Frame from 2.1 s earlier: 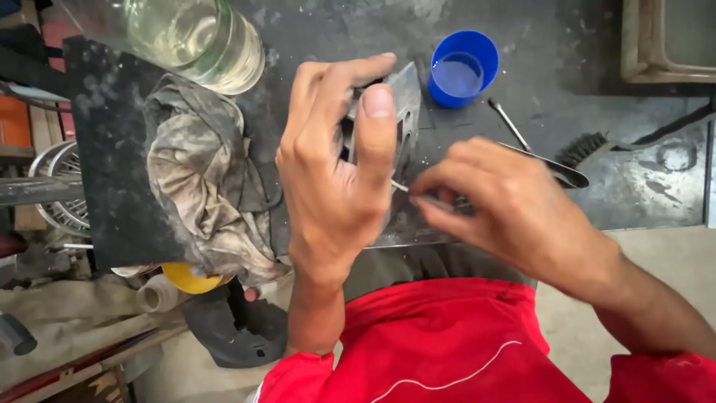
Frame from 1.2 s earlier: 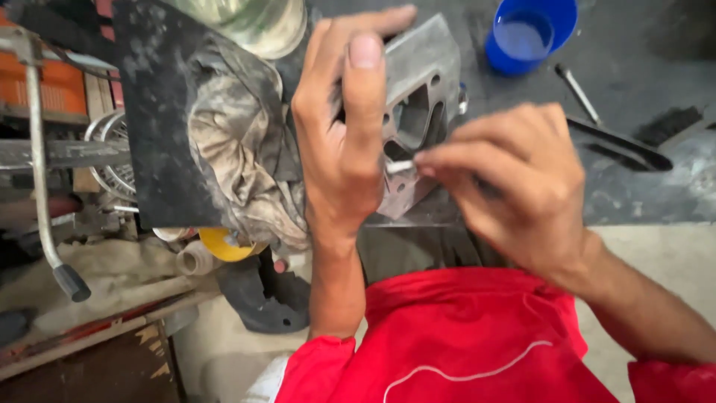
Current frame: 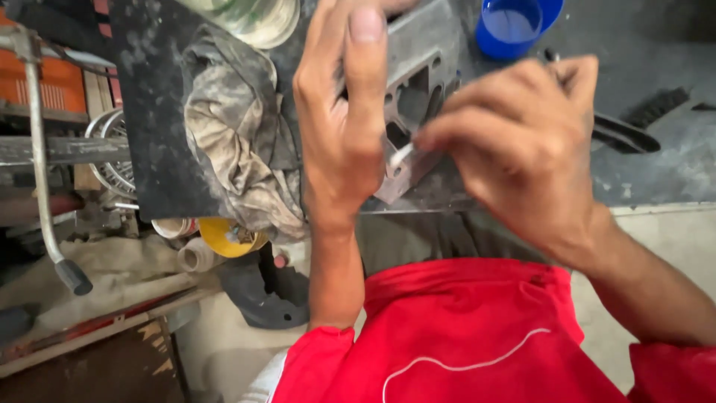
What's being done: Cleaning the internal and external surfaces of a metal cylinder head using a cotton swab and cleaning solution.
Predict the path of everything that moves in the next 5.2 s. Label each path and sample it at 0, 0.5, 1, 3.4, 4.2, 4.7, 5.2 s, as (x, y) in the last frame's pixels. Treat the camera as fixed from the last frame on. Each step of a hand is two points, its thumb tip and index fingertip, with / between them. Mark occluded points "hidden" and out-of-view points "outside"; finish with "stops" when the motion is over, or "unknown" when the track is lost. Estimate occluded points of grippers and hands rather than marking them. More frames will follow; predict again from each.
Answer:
grey metal cylinder head: (414, 95) (405, 98) (404, 85) (393, 94) (386, 93) (385, 90) (380, 88)
white cotton swab: (407, 151) (392, 133) (397, 139) (387, 144) (380, 146) (381, 140) (390, 145)
left hand: (359, 23)/(409, 10) (328, 11)/(380, 14) (346, 54)/outside (322, 52)/(338, 6) (297, 10)/outside (295, 8)/outside (282, 3)/outside
right hand: (451, 103)/(422, 134) (443, 107)/(411, 133) (424, 100)/(408, 130) (396, 160)/(396, 150) (398, 167)/(392, 152) (399, 159)/(391, 145) (409, 167)/(401, 151)

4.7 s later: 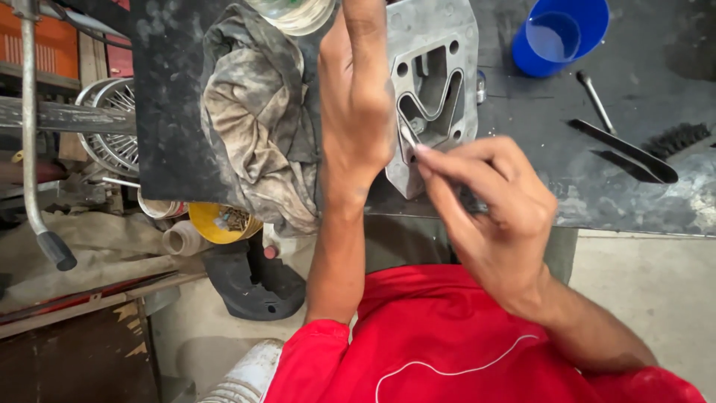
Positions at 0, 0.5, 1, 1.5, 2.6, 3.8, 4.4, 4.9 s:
grey metal cylinder head: (427, 92) (429, 89) (435, 91) (440, 90) (441, 86) (428, 103) (414, 93) (411, 95)
white cotton swab: (413, 141) (420, 147) (430, 162) (424, 149) (490, 174) hidden (469, 132) (457, 141)
left hand: outside outside outside outside outside (350, 0)/outside outside outside/(417, 5)
right hand: (427, 162)/(423, 148) (435, 172)/(433, 155) (441, 179)/(438, 163) (438, 168)/(435, 151) (503, 184)/(493, 175) (595, 26)/(561, 24) (511, 125)/(485, 123) (478, 151)/(473, 131)

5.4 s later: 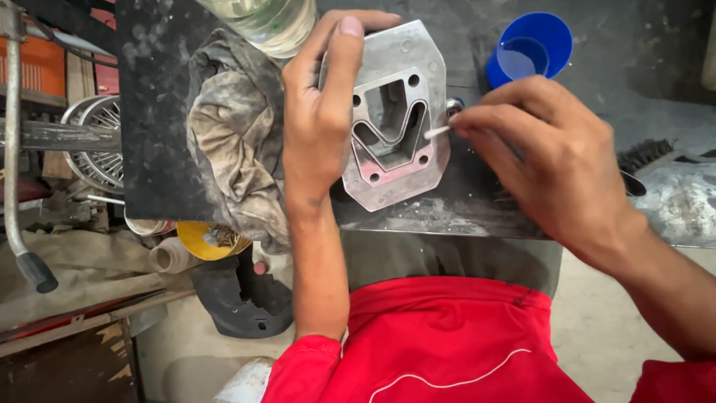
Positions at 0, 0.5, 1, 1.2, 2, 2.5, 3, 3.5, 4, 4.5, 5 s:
white cotton swab: (443, 130) (440, 141) (444, 121) (447, 121) (438, 133) (435, 149) (435, 135) (429, 128) (423, 142) (427, 134) (433, 109)
left hand: (348, 23)/(396, 34) (349, 25)/(395, 32) (349, 24)/(396, 32) (349, 25)/(396, 34) (350, 24)/(397, 30) (350, 26)/(396, 31) (347, 25)/(395, 32) (350, 29)/(399, 37) (347, 32)/(391, 24) (346, 36)/(386, 16) (346, 36)/(378, 9)
right hand: (461, 127)/(459, 117) (460, 143)/(456, 133) (458, 132)/(462, 119) (461, 129)/(464, 121) (458, 134)/(456, 126) (454, 148)/(453, 138) (464, 126)/(457, 123) (469, 85)/(442, 110) (444, 102)/(436, 103) (448, 98)/(442, 103) (447, 90)/(440, 98)

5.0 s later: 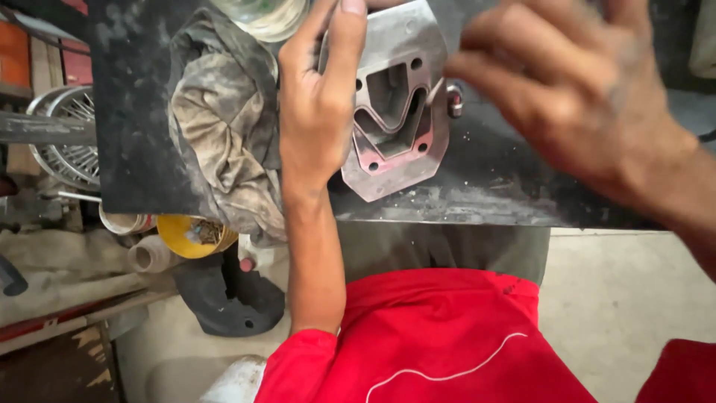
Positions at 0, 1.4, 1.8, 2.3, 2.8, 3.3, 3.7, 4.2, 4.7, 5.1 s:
grey metal cylinder head: (392, 101) (395, 95) (394, 96) (393, 95) (402, 93) (406, 96) (409, 97) (411, 98) (410, 97) (405, 100)
white cotton swab: (435, 91) (471, 112) (442, 123) (442, 126) (433, 120) (412, 144) (415, 124) (421, 136) (414, 125) (386, 119)
left hand: (351, 5)/outside outside/(403, 4) outside/(400, 6) outside outside/(407, 1) outside outside outside outside/(414, 3) outside/(411, 3)
right hand: (450, 70)/(442, 79) (494, 90)/(496, 91) (464, 125)/(460, 123) (457, 128)/(457, 120) (438, 130)/(447, 125) (422, 145)/(428, 140) (415, 140)/(422, 140) (424, 140)/(433, 143) (422, 131)/(428, 135) (393, 125)/(397, 128)

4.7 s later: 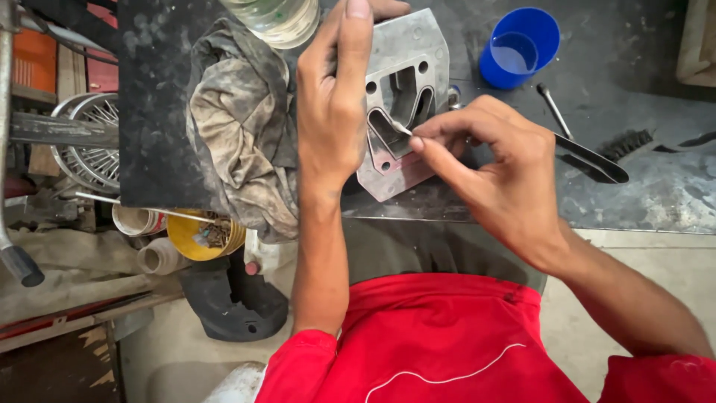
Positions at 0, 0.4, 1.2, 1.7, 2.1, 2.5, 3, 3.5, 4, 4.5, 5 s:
grey metal cylinder head: (401, 104) (396, 107) (399, 104) (402, 105) (403, 104) (405, 105) (404, 106) (404, 119) (426, 131) (421, 126) (427, 124)
white cotton swab: (407, 131) (381, 125) (383, 134) (411, 169) (438, 139) (441, 94) (422, 135) (425, 144) (434, 165) (412, 163) (414, 156)
left hand: (354, 12)/(406, 22) (343, 14)/(403, 22) (347, 13)/(407, 16) (349, 12)/(412, 14) (351, 13)/(413, 11) (351, 13)/(413, 14) (350, 17)/(412, 16) (351, 44)/(412, 42) (382, 71)/(436, 64) (362, 66)/(423, 62) (375, 62)/(432, 59)
right hand: (415, 136)/(420, 140) (387, 131)/(391, 133) (391, 140)/(394, 140) (421, 176)/(424, 169) (445, 144)/(450, 142) (449, 96)/(454, 103) (429, 142)/(434, 139) (429, 157)/(435, 149) (429, 175)/(441, 146) (415, 176)/(425, 177) (420, 176)/(430, 182)

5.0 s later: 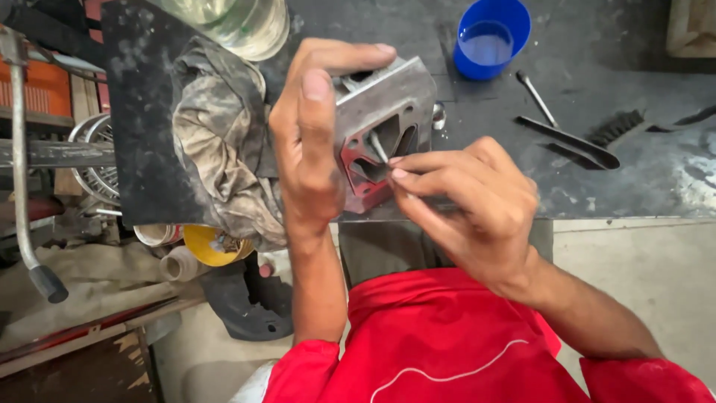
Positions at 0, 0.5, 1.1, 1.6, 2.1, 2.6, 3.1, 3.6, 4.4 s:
grey metal cylinder head: (380, 132) (387, 132) (388, 129) (380, 125) (380, 120) (379, 123) (389, 120) (395, 120) (382, 118)
white cotton swab: (386, 160) (394, 163) (398, 156) (389, 156) (391, 147) (390, 146) (398, 124) (402, 121) (452, 129)
left hand: (310, 79)/(384, 64) (320, 80)/(390, 67) (318, 67)/(390, 61) (306, 50)/(380, 43) (308, 52)/(387, 47) (306, 49)/(384, 47) (325, 47)/(396, 44) (334, 53)/(403, 45) (315, 46)/(388, 43)
right hand: (394, 180)/(404, 185) (394, 168)/(411, 176) (394, 162)/(410, 166) (390, 159)/(403, 165) (391, 152)/(410, 168) (391, 152)/(411, 165) (401, 133)/(414, 152) (401, 136)/(418, 151) (462, 129)/(476, 126)

